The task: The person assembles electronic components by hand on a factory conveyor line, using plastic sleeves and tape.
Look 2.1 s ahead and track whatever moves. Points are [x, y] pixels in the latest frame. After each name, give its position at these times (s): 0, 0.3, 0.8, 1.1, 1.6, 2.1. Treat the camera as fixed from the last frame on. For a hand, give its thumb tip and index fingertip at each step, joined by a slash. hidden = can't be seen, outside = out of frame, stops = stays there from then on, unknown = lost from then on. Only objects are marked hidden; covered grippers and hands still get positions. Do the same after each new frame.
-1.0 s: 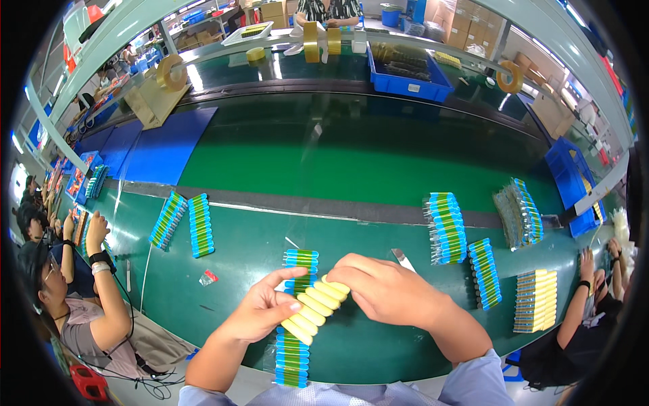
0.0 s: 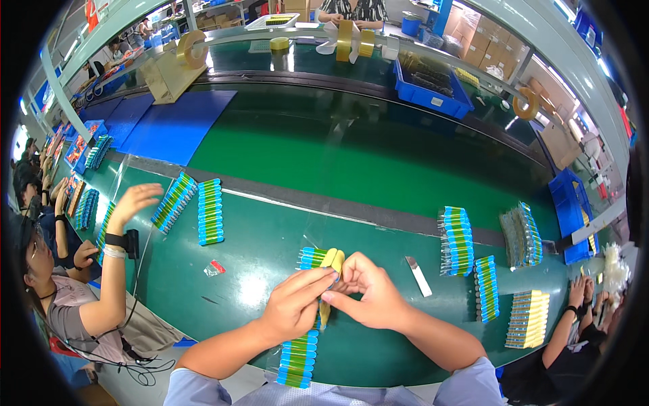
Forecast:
blue-green and yellow strip of sleeved components: [330, 278] [333, 255] [330, 218] [328, 226] [329, 226] [337, 217]
right hand: [326, 298]/[343, 277] [346, 257]/[344, 247] [344, 194]/[344, 197] [346, 198]/[350, 200] [344, 204]/[350, 200] [348, 176]/[354, 165]

